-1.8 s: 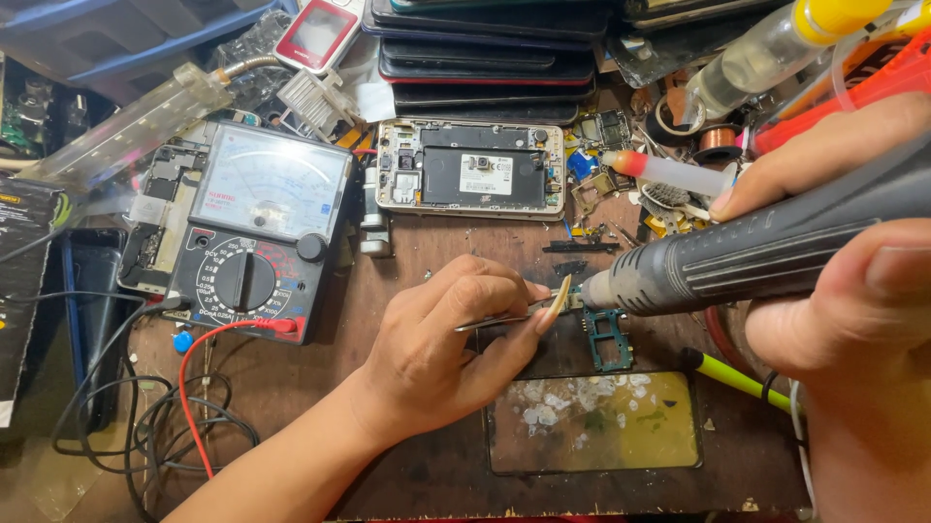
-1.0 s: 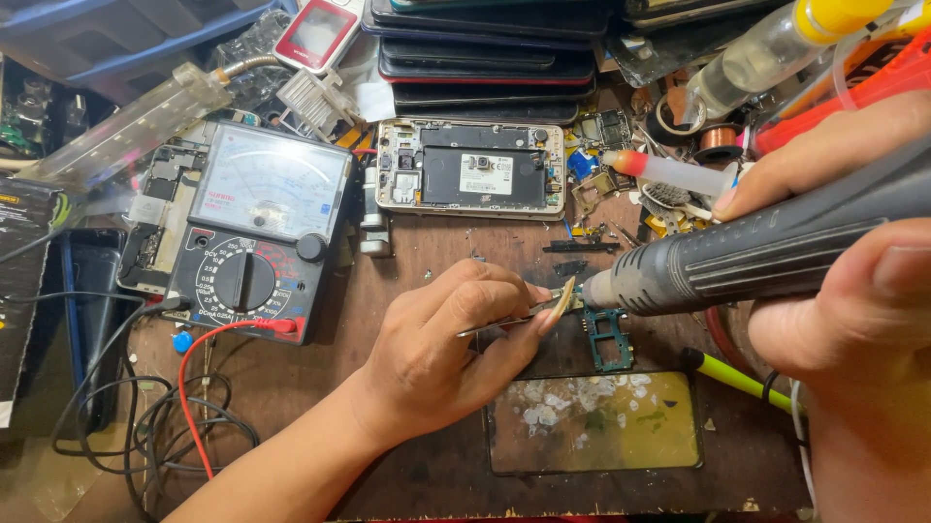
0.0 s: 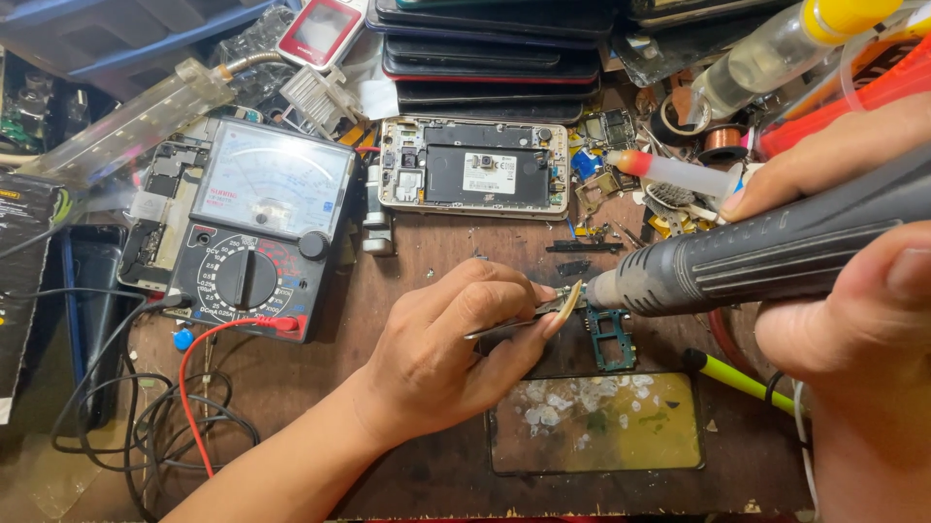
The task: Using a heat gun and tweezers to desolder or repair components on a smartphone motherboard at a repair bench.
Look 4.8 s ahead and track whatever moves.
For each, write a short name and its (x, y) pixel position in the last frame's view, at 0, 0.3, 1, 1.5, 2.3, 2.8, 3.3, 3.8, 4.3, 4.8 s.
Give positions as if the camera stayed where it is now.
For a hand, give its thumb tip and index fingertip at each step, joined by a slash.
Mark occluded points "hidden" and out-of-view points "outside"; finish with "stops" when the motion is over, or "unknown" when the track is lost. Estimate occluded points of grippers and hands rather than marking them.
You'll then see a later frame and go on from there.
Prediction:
black hot air gun: (759, 257) (755, 256) (740, 257) stops
right hand: (916, 222)/(742, 217) (915, 217)/(740, 216) (871, 240)/(750, 211) (862, 233)/(755, 213) (887, 221)/(741, 216) (900, 214)/(741, 218) (889, 224)/(742, 210) (886, 226)/(740, 215) (882, 220)/(740, 219) (893, 219)/(741, 221)

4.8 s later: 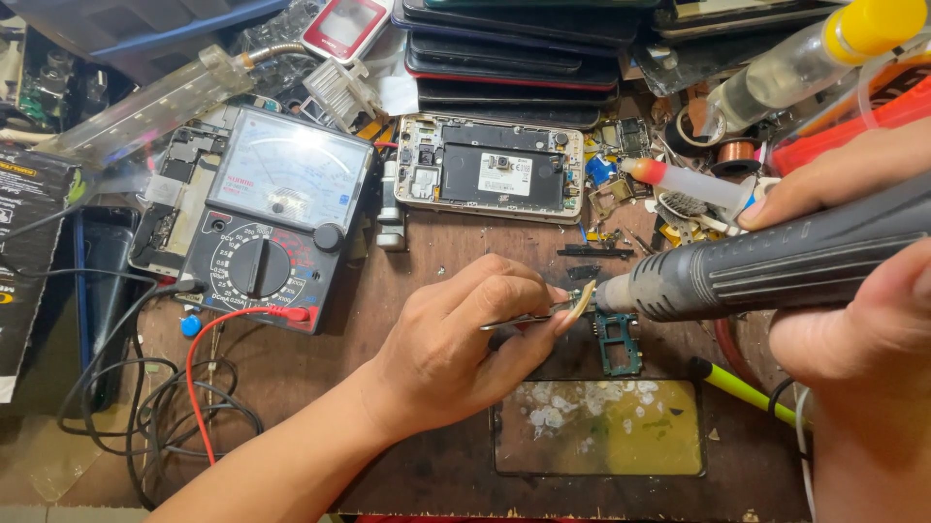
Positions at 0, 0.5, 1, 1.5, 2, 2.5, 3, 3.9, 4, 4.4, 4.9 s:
metal tweezers: (531, 318) (531, 317) (507, 301) (530, 317) (533, 317) (532, 317) (531, 316) stops
left hand: (563, 319)/(544, 304) (562, 320)/(546, 304) (549, 303)/(523, 296) (560, 319)/(545, 299) (565, 321)/(546, 305) (565, 318)/(546, 308) (563, 318)/(545, 306) stops
right hand: (920, 235)/(759, 232) (917, 223)/(760, 228) (878, 252)/(782, 216) (868, 252)/(766, 224) (929, 235)/(761, 229) outside/(755, 235) (926, 228)/(760, 227) (919, 232)/(758, 232) (920, 236)/(760, 232) (920, 236)/(759, 228) (909, 229)/(759, 226)

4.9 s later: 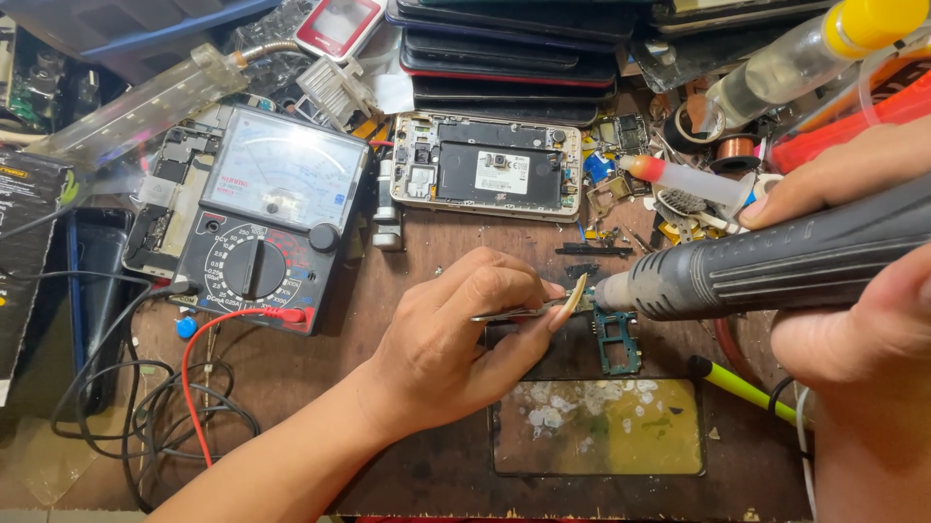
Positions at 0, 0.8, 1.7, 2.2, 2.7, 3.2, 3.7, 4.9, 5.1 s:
black hot air gun: (765, 263) (763, 266) (763, 267) (763, 267) (762, 268) (763, 266) (760, 267) (792, 260) (802, 261)
metal tweezers: (524, 311) (525, 312) (524, 312) (525, 312) (525, 313) (524, 311) (524, 312) (502, 299) (512, 304)
left hand: (559, 312)/(536, 303) (557, 313)/(537, 303) (557, 313)/(537, 303) (557, 313)/(538, 303) (558, 314)/(538, 304) (558, 312)/(536, 304) (557, 312)/(537, 302) (540, 292)/(518, 284) (550, 301)/(529, 289)
right hand: (910, 227)/(757, 224) (914, 247)/(751, 227) (896, 238)/(758, 229) (900, 240)/(757, 228) (892, 239)/(756, 224) (898, 232)/(753, 226) (886, 229)/(752, 228) (906, 248)/(753, 231) (921, 238)/(751, 235)

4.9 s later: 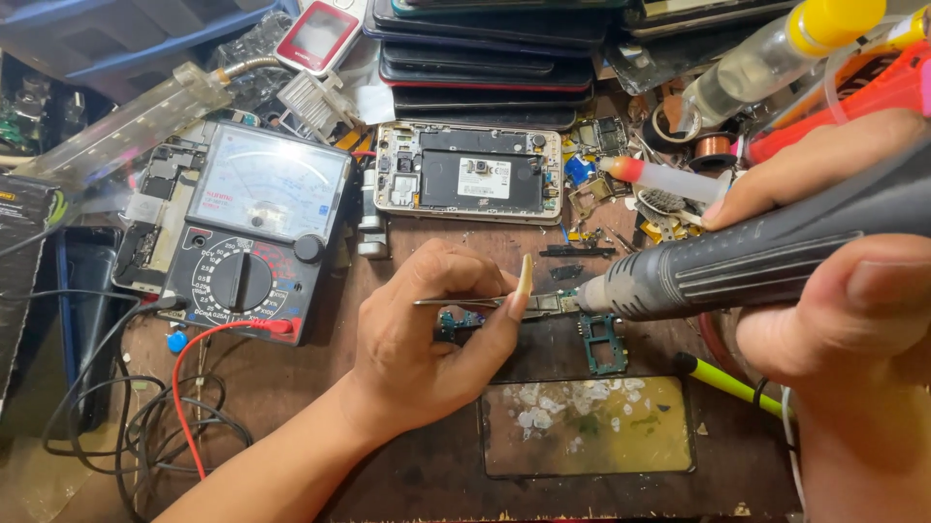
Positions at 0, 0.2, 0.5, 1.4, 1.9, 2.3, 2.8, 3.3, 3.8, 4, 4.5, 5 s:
black hot air gun: (754, 257) (761, 258) (773, 256) (790, 251) (774, 258) (770, 255) (772, 261) (764, 265) stops
metal tweezers: (480, 304) (490, 308) (493, 314) (497, 318) (507, 323) stops
left hand: (518, 296)/(495, 288) (527, 304)/(506, 293) (533, 308)/(510, 296) (535, 314)/(514, 300) (540, 320)/(515, 311) (541, 319)/(515, 310) stops
right hand: (850, 243)/(721, 229) (859, 234)/(718, 233) (868, 233)/(728, 231) (842, 247)/(734, 249) (891, 226)/(735, 210) (894, 240)/(728, 214) (905, 245)/(727, 224) (891, 253)/(720, 218) (886, 245)/(729, 230) (887, 246)/(725, 221) (895, 251)/(725, 218) (886, 247)/(725, 219)

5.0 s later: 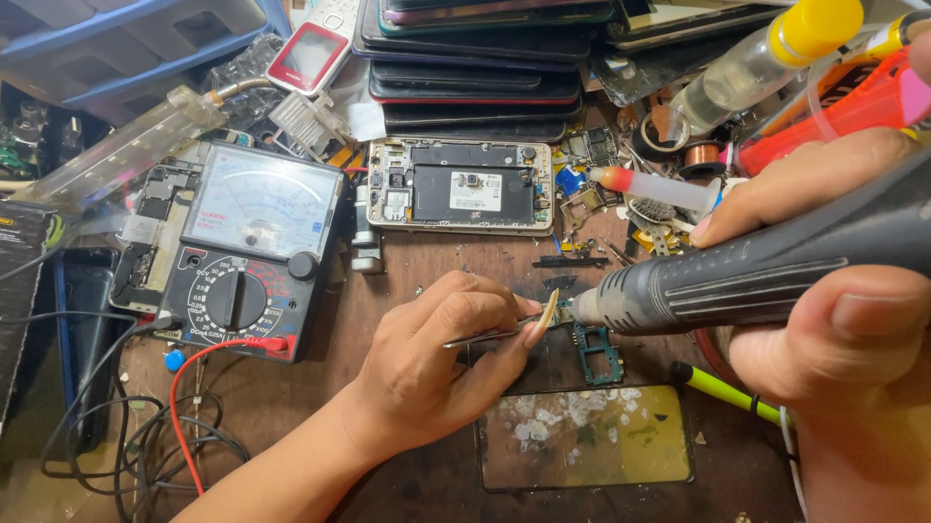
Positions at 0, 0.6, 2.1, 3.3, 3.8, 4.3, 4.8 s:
black hot air gun: (748, 279) (747, 278) (744, 281) (718, 284) (722, 283) (724, 284) (756, 272)
left hand: (534, 329)/(511, 319) (536, 329)/(513, 318) (523, 323)/(499, 319) (528, 326)/(510, 325) (522, 327)/(499, 322) (533, 336)/(504, 339) (539, 338)/(512, 338)
right hand: (861, 265)/(712, 231) (863, 269)/(710, 229) (852, 269)/(704, 234) (851, 281)/(730, 239) (842, 273)/(738, 229) (854, 267)/(708, 248) (817, 245)/(717, 246)

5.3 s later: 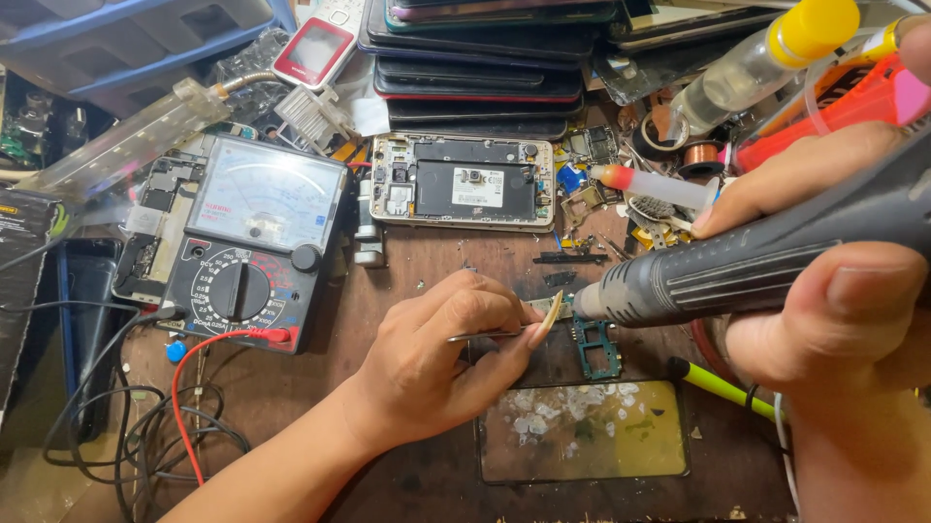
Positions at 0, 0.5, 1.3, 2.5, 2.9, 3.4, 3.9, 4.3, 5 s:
left hand: (540, 328)/(514, 328) (540, 328)/(514, 328) (536, 322)/(509, 310) (539, 323)/(515, 316) (540, 322)/(515, 313) (539, 323)/(513, 315) (534, 329)/(503, 326) (536, 327)/(508, 321) (537, 326)/(512, 323)
right hand: (832, 228)/(714, 239) (844, 231)/(709, 230) (834, 236)/(711, 232) (862, 238)/(718, 227) (861, 244)/(717, 230) (875, 247)/(721, 234) (859, 263)/(718, 245) (838, 252)/(710, 236) (840, 241)/(721, 249)

